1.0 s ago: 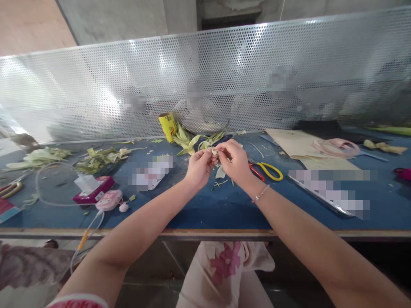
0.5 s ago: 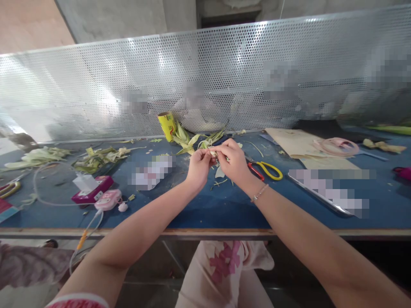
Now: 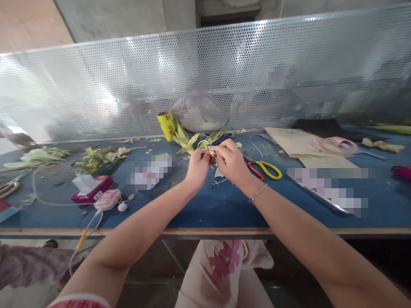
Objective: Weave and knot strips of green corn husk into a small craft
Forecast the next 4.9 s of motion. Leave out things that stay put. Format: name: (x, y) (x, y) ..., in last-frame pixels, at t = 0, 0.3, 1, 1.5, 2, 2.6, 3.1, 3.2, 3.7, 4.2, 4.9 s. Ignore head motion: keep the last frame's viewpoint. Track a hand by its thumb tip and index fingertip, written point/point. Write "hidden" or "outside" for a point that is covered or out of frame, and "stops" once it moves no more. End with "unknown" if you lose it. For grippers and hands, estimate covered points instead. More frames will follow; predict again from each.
left hand: (210, 151)/(212, 154) (213, 155)/(212, 155) (207, 155)/(206, 153) (207, 151)/(204, 153) (207, 149)/(204, 152) (205, 145)/(201, 148) (206, 147)/(202, 151) (205, 146)/(203, 150) (205, 142)/(202, 155) (210, 144)/(204, 156) (211, 147)/(206, 157)
right hand: (218, 152)/(208, 153) (218, 153)/(208, 155) (214, 153)/(205, 153) (213, 154)/(208, 156) (213, 149)/(215, 150) (213, 148)/(216, 150) (216, 150)/(215, 151) (215, 151)/(214, 152) (212, 152)/(213, 153) (216, 145)/(219, 147) (212, 146)/(216, 153)

